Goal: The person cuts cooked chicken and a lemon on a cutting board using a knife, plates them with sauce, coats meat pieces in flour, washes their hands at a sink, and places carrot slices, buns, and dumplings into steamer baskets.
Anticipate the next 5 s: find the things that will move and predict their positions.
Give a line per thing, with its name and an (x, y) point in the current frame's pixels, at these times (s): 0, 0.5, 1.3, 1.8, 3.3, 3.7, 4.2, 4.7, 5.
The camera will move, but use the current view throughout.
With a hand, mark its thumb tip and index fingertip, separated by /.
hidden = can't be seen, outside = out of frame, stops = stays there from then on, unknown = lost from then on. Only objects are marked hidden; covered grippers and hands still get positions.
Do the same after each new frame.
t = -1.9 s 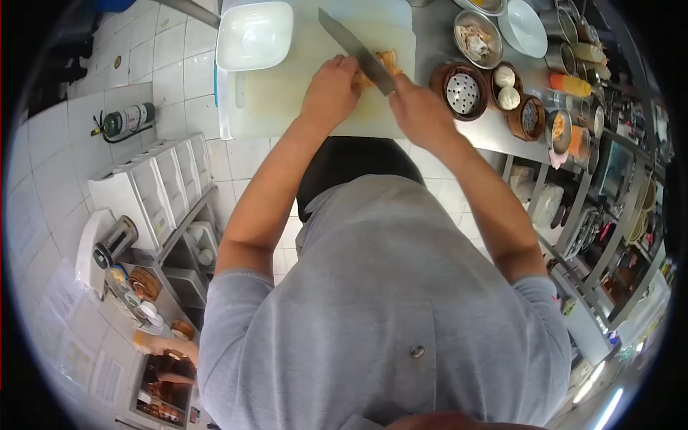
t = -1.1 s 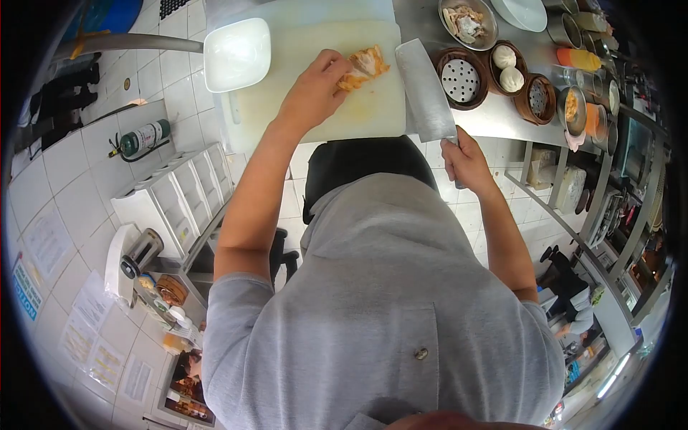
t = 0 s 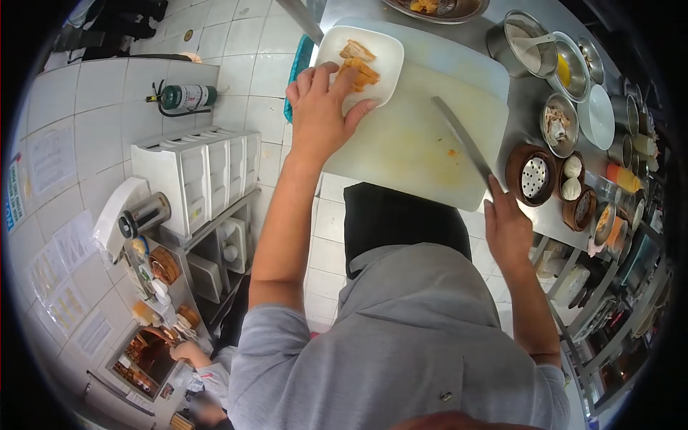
steel cleaver: (466, 142) (455, 140) (454, 139) (457, 146) (449, 111) (463, 136) (488, 177) (458, 145) (507, 158)
fried chicken piece: (358, 64) (359, 65) (358, 66) (373, 64) (368, 79) stops
fried chicken piece: hidden hidden hidden outside (460, 152) (464, 151) (461, 152) (455, 153) (469, 147)
left hand: (370, 105)/(356, 74) (364, 99)/(349, 76) (356, 101)/(347, 78) (373, 80)/(384, 59) (455, 159)/(450, 137) (456, 162)/(452, 138) (448, 162)/(447, 143) (449, 160)/(446, 141) (455, 134)/(459, 114)
right hand: (488, 203)/(495, 176) (470, 198)/(477, 164) (471, 199)/(477, 164) (475, 201)/(484, 168) (476, 170)/(482, 161) (489, 193)/(493, 185) (516, 231)/(522, 221) (480, 203)/(486, 192) (519, 218)/(526, 212)

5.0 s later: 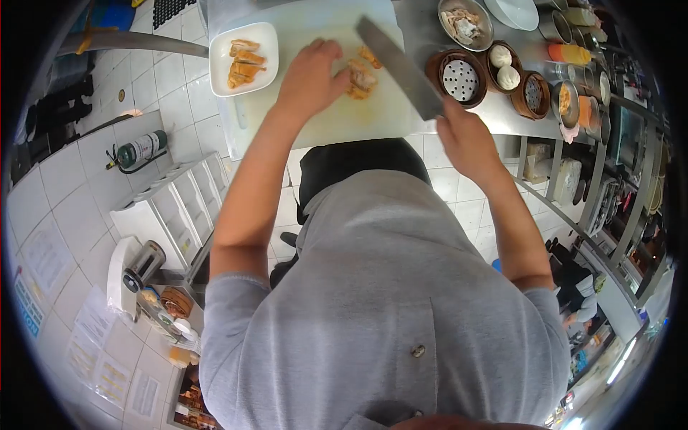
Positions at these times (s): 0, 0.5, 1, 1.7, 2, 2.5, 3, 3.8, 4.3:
steel cleaver: (400, 69) (427, 127) (373, 114) (374, 74) (420, 112) (419, 86) (350, 64) (376, 57) (365, 98)
fried chicken piece: (361, 77) (361, 79) (350, 75) (297, 62) (275, 58) (242, 53) stops
fried chicken piece: outside outside outside outside outside (370, 76) (363, 74) (361, 77) (326, 70)
left hand: (342, 73)/(337, 55) (357, 70)/(365, 66) (364, 85)/(347, 51) (260, 2)/outside outside (359, 93)/(373, 75) (359, 97)/(355, 80) (354, 97)/(352, 75) (324, 89)/(325, 55)
right hand: (440, 119)/(446, 111) (447, 172)/(446, 173) (389, 149)/(386, 153) (413, 140)/(411, 130) (438, 165)/(444, 163) (446, 135)/(452, 132) (395, 108)/(400, 100) (416, 101)/(416, 90) (395, 129)/(386, 129)

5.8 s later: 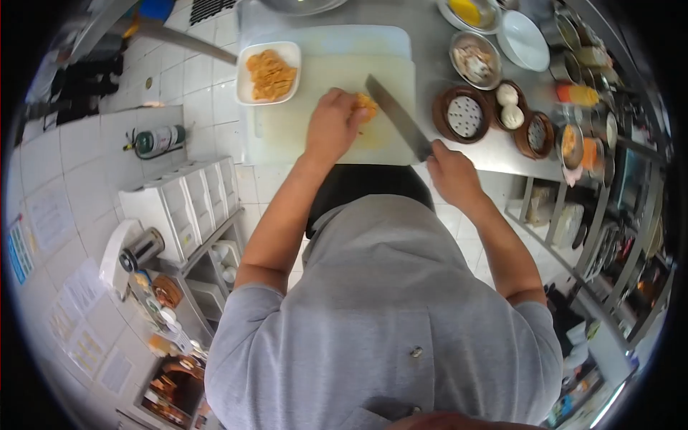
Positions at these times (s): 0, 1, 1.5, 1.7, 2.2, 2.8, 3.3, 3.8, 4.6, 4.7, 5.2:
steel cleaver: (399, 118) (395, 120) (382, 117) (348, 91) (427, 136) (404, 133) (320, 110) (353, 95) (375, 93) (373, 92) (379, 97)
fried chicken piece: (364, 106) (368, 112) (369, 119) (367, 116) (369, 102) (371, 108) (282, 82) (262, 77) (262, 77) (262, 77) hidden
left hand: (362, 107)/(355, 95) (364, 121)/(361, 108) (360, 124)/(361, 114) (359, 125)/(360, 114) (370, 83)/(375, 76) (358, 122)/(380, 94) (283, 99)/(273, 67) (241, 96)/(232, 72) (266, 115)/(262, 113) (255, 123)/(251, 120) (228, 139)/(222, 125)
right hand: (432, 159)/(437, 154) (436, 154)/(440, 146) (416, 151)/(420, 142) (388, 131)/(392, 123) (444, 180)/(447, 179) (410, 174)/(408, 175) (336, 142)/(331, 140) (371, 149)/(371, 147) (383, 144)/(386, 115) (384, 147)/(385, 118) unknown

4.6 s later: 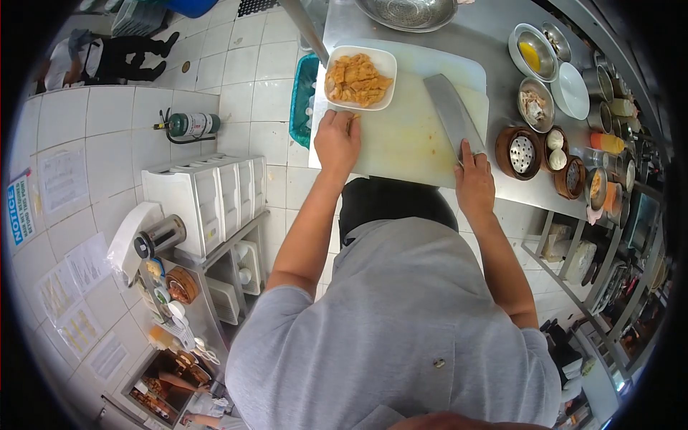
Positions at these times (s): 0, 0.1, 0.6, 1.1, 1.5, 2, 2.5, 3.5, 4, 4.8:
steel cleaver: (454, 120) (454, 120) (459, 125) (459, 125) (459, 125) (459, 125) (457, 114) (447, 147) (441, 156) (406, 143)
lemon half: hidden hidden hidden hidden hidden (589, 229) (417, 172) (408, 154) stops
left hand: (355, 120)/(351, 117) (343, 125)/(339, 121) (307, 136)/(303, 120) (391, 183)/(379, 172) (401, 177)/(381, 176) (525, 193)/(532, 189) (403, 161)/(411, 150) (413, 160)/(398, 146) (418, 161)/(409, 147) (413, 159)/(406, 146)

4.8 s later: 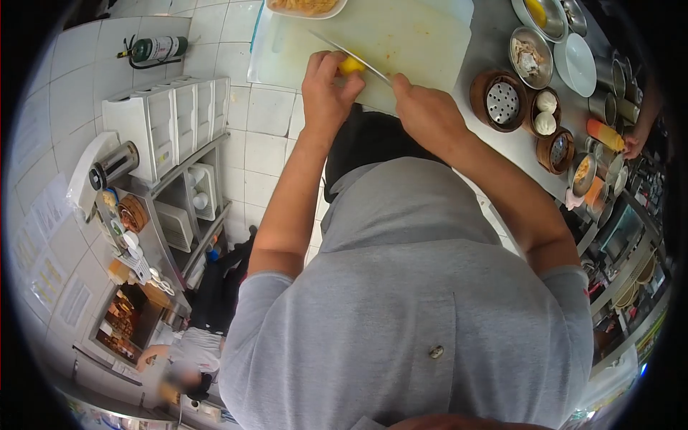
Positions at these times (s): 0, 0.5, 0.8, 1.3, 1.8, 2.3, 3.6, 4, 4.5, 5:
steel cleaver: (355, 58) (410, 79) (398, 64) (421, 30) (423, 40) stops
white square bowl: (306, 4) (306, 4) (306, 4) (306, 4) (306, 4) (306, 4) (306, 4) (306, 4) (306, 4) outside
lemon slice: hidden (366, 48) (366, 48) (375, 43) outside outside stops
yellow sauce squeeze bottle: hidden hidden hidden hidden hidden hidden (623, 147) (642, 170) (536, 67) outside
left hand: (356, 74)/(348, 58) (351, 85)/(333, 61) (366, 66)/(348, 45) (366, 52)/(360, 39) outside (345, 74)/(347, 46) unknown
right hand: (407, 98)/(405, 89) (453, 125)/(457, 118) (444, 109)/(446, 100) (444, 90)/(447, 66) outside (454, 88)/(452, 82) (623, 154)/(628, 138) (641, 180)/(647, 172) (531, 85)/(530, 51) outside

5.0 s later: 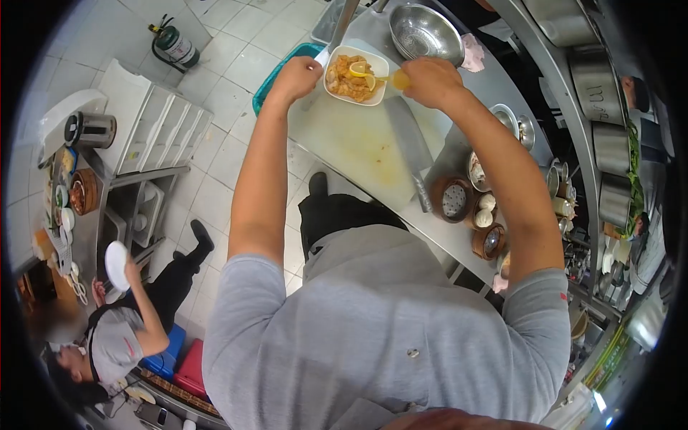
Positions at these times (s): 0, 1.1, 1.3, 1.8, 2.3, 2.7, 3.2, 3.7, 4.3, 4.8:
white square bowl: (356, 75) (364, 95) (366, 96) (368, 101) (368, 107) (375, 114) (374, 122) (403, 162) (470, 218) (502, 222)
yellow sauce squeeze bottle: (414, 80) (417, 96) (414, 112) (426, 115) (411, 109) (424, 124) (429, 134) (462, 165) (512, 243) (540, 256)
left hand: (321, 72)/(321, 74) (339, 67)/(336, 66) (338, 74)/(340, 66) (335, 101)/(338, 91) (337, 114)/(337, 110) (341, 111)/(338, 113) (343, 108)/(350, 106) (386, 135)/(388, 128) (466, 202)/(464, 192) (501, 209)/(498, 205)
right hand: (411, 86)/(413, 74) (419, 101)/(421, 96) (420, 110)/(419, 108) (430, 116)/(428, 114) (411, 106)/(409, 105) (427, 132)/(428, 126) (434, 140)/(434, 136) (472, 168)/(469, 164) (517, 245)/(517, 241) (535, 261)/(541, 250)

